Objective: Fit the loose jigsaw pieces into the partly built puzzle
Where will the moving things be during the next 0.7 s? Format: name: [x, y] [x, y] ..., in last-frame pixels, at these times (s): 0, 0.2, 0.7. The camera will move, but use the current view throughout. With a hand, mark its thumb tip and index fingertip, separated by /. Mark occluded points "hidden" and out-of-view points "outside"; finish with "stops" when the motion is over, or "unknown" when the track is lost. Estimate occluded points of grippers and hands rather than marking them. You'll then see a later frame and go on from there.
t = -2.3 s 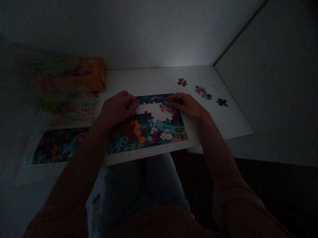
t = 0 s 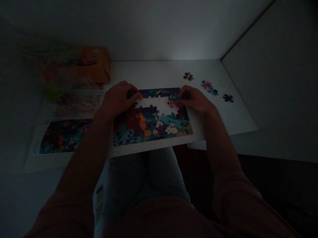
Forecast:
pink and teal jigsaw piece: [173, 101] [170, 104] [164, 105]
right hand: [173, 104]/[181, 98] [171, 103]/[174, 97] [165, 106]/[171, 100]

